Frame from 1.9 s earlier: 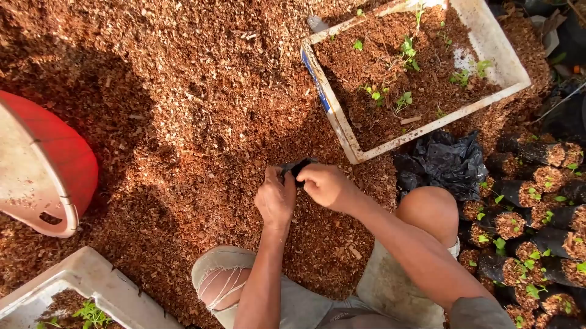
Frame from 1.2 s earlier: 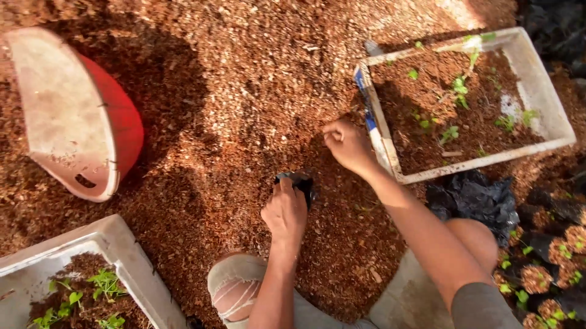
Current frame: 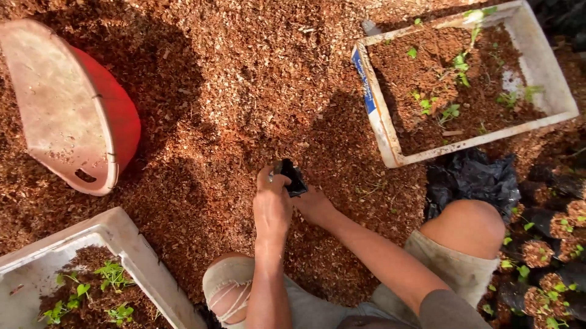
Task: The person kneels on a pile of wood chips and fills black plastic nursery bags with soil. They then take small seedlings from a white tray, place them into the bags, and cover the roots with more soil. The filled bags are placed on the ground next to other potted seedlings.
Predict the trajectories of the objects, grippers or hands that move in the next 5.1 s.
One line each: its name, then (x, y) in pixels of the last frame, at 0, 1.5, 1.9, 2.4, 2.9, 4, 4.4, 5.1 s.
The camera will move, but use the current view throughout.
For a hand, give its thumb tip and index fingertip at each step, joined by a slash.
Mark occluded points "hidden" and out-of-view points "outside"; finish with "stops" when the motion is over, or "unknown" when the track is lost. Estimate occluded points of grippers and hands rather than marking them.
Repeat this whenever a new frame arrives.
black plastic nursery bag: (290, 177) (316, 199) (311, 197) (310, 194) (308, 196) stops
left hand: (279, 189)/(287, 184) (296, 214)/(303, 191) (300, 206)/(303, 190) (302, 203)/(303, 190) (298, 202)/(295, 189) (293, 206)/(298, 191) (290, 205)/(297, 190) (292, 200)/(293, 187)
right hand: (306, 210)/(293, 201) (324, 184)/(317, 181) (329, 184)/(319, 180) (319, 193)/(324, 198) (321, 247)/(310, 226) (321, 203)/(308, 194) (313, 206)/(301, 199) (326, 124)/(320, 116)

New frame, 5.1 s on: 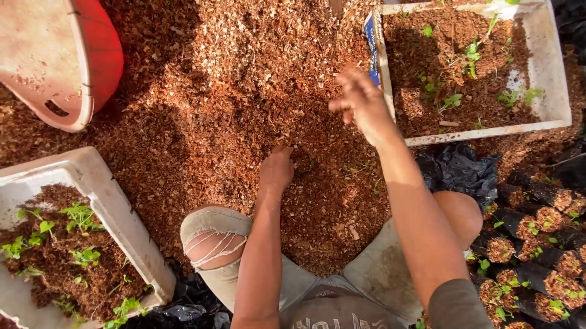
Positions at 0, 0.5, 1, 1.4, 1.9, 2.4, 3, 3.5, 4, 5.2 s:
left hand: (287, 163)/(290, 150) (284, 162)/(289, 154) (289, 156)/(290, 149) (287, 157)/(290, 153) (289, 159)/(293, 161) (292, 160)/(294, 164) (286, 161)/(289, 158) (284, 162)/(281, 159) (283, 166)/(281, 157) (332, 170)/(322, 163)
right hand: (344, 80)/(338, 72) (303, 174)/(294, 167) (310, 184)/(303, 174) (302, 181)/(296, 167) (300, 192)/(298, 168) (313, 183)/(304, 179) (317, 184)/(301, 179) (310, 181)/(293, 165) (320, 175)/(308, 166) (330, 176)/(331, 163)

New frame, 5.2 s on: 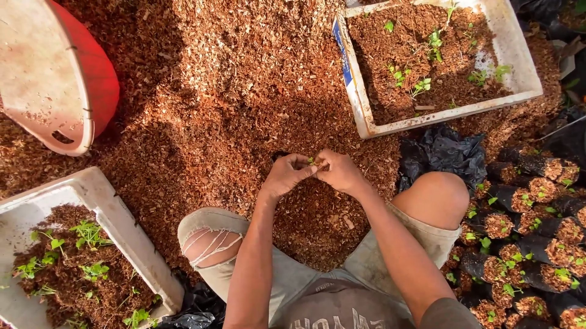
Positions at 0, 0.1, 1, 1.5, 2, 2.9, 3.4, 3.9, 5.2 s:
small green seedling: (311, 162) (311, 163) (295, 154) (275, 147) (265, 143) (272, 148) (277, 155) (276, 151) (283, 157)
left hand: (317, 170)/(308, 164) (316, 170)/(308, 165) (294, 158)/(295, 160) (276, 155)/(275, 154) (262, 149)/(260, 144) (272, 153)/(271, 151) (277, 163)/(275, 160) (276, 157)/(274, 156) (286, 170)/(278, 160)
right hand: (317, 176)/(318, 163) (317, 178)/(317, 168) (318, 171)/(315, 176) (340, 136)/(341, 113) (314, 172)/(310, 163) (323, 131)/(316, 126) (319, 202)/(308, 197) (287, 159)/(288, 154) (304, 218)/(294, 194)

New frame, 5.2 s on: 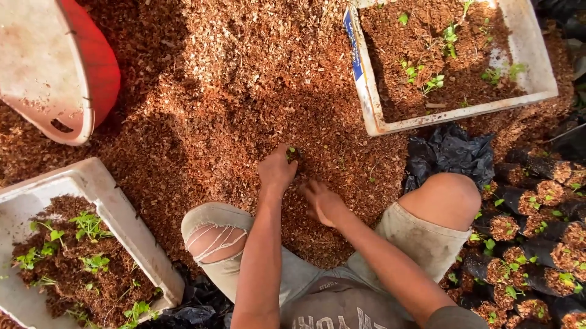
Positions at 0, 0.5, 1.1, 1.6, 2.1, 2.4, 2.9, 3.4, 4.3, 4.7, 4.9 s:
black plastic nursery bag: (296, 163) (289, 153) (292, 155) (298, 163) (298, 163) (298, 163) (299, 164) (287, 167) (292, 164) (297, 164) (297, 164)
left hand: (294, 164)/(287, 154) (300, 156)/(298, 174) (298, 171)/(305, 177) (292, 156)/(292, 154) (296, 163)/(292, 155) (292, 156)/(291, 153) (297, 162)/(297, 159) (279, 166)/(280, 160) (282, 166)/(283, 156) (292, 165)/(289, 154) (291, 163)/(288, 160)
right hand: (311, 213)/(302, 189) (319, 163)/(316, 151) (289, 142)/(287, 144) (315, 155)/(310, 149) (319, 195)/(310, 189) (301, 167)/(301, 161) (299, 179)/(292, 172) (295, 164)/(292, 159) (297, 168)/(298, 159) (303, 199)/(303, 182) (308, 187)/(312, 179)

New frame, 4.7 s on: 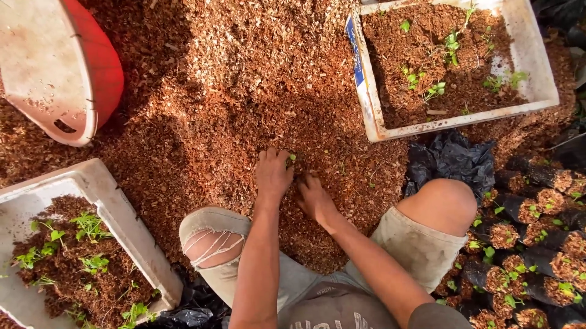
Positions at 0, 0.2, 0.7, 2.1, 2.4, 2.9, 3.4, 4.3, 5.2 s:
left hand: (289, 170)/(286, 159) (288, 167)/(285, 164) (287, 161)/(284, 160) (294, 163)/(295, 179) (295, 182)/(294, 176) (290, 165)/(290, 164) (273, 165)/(274, 160) (277, 166)/(282, 155) (288, 172)/(289, 166)
right hand: (299, 203)/(300, 186) (304, 191)/(308, 183) (300, 173)/(297, 162) (310, 188)/(308, 186) (293, 161)/(286, 154) (300, 168)/(299, 160) (295, 167)/(294, 159) (294, 169)/(293, 162) (309, 196)/(307, 191)

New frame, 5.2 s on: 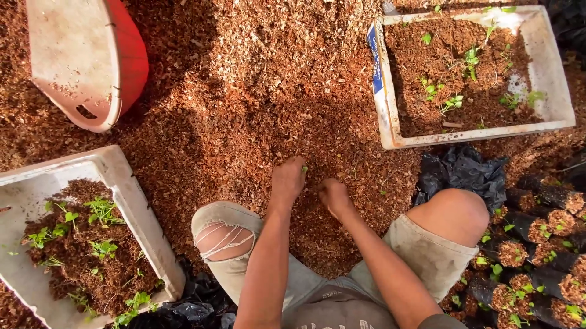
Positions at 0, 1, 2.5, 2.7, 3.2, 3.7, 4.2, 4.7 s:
left hand: (299, 174)/(300, 168) (293, 173)/(297, 163) (285, 169)/(290, 160) (275, 167)/(281, 159) (288, 174)/(286, 172) (291, 164)/(297, 163) (282, 162)/(287, 155) (290, 157)/(291, 150)
right hand: (318, 199)/(316, 193) (316, 172)/(309, 170) (313, 208)/(305, 196) (304, 206)/(305, 200) (302, 177)/(305, 169) (311, 161)/(303, 155) (305, 169)/(311, 178) (333, 171)/(330, 176)

